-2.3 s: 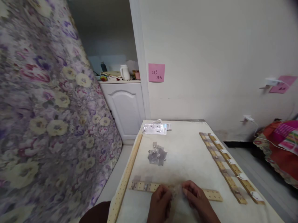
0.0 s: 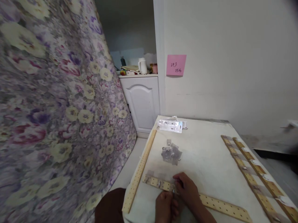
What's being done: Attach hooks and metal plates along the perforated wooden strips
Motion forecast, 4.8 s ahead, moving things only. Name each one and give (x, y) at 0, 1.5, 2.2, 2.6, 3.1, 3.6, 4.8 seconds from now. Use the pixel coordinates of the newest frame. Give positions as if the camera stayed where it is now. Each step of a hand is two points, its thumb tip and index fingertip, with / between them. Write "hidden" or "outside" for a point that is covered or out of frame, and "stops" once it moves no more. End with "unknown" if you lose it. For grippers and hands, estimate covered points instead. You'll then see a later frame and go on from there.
right hand: (179, 183)/(175, 179) (178, 185)/(175, 179) (177, 186)/(175, 180) (176, 186)/(175, 181) (176, 186)/(175, 181) (175, 186)/(175, 180) (179, 183)/(179, 183)

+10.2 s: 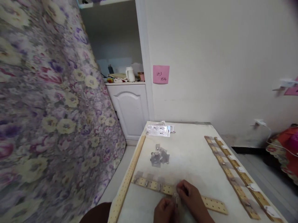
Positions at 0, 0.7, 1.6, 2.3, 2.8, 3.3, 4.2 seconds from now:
clear adhesive hook: (176, 198) (174, 190) stops
left hand: (176, 199)/(174, 207) (172, 192)/(172, 200) (171, 192)/(172, 201) (172, 188)/(174, 199) stops
right hand: (179, 190)/(179, 192) (178, 185)/(176, 185) stops

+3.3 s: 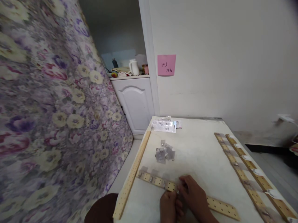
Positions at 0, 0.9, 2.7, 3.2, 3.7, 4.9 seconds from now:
clear adhesive hook: hidden hidden (170, 155) (170, 154) (191, 171) (200, 200)
clear adhesive hook: hidden hidden hidden (168, 151) (186, 166) (190, 183)
right hand: (182, 186)/(180, 181) (181, 186)/(181, 181) (176, 156)/(175, 158) (177, 155)/(177, 157) (198, 172)/(198, 174) (214, 212)/(209, 210)

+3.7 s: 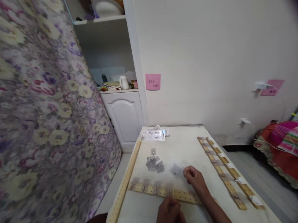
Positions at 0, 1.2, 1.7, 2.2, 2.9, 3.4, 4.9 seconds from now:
clear adhesive hook: (179, 172) (187, 194) (181, 209) (179, 206) (186, 197) (185, 195) (184, 192)
clear adhesive hook: (175, 168) (178, 181) (177, 181) (182, 170) stops
left hand: (180, 199)/(178, 203) (182, 197)/(180, 204) (184, 217)/(181, 221) (182, 210)/(179, 216) (188, 203)/(185, 207) (188, 202)/(186, 206) (187, 194)/(188, 204)
right hand: (185, 172)/(186, 174) (198, 202)/(194, 201) (187, 182)/(188, 186) (191, 169)/(189, 172) (189, 187)/(187, 188) (188, 189)/(184, 187) (189, 193)/(185, 189)

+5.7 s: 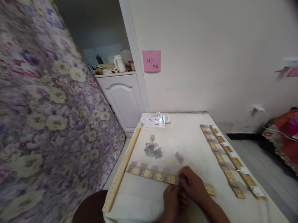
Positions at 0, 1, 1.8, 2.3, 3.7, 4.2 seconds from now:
clear adhesive hook: (179, 157) (179, 157) (179, 157) (183, 159) (197, 183) (200, 179)
left hand: (180, 185)/(181, 190) (180, 184)/(181, 191) (180, 187)/(180, 191) (181, 188)/(180, 193) (194, 182)/(195, 188) (201, 197)/(202, 199)
right hand: (183, 180)/(181, 179) (183, 180)/(181, 178) (187, 160)/(187, 161) (189, 161)/(188, 163) (199, 182)/(199, 182) (204, 176)/(206, 178)

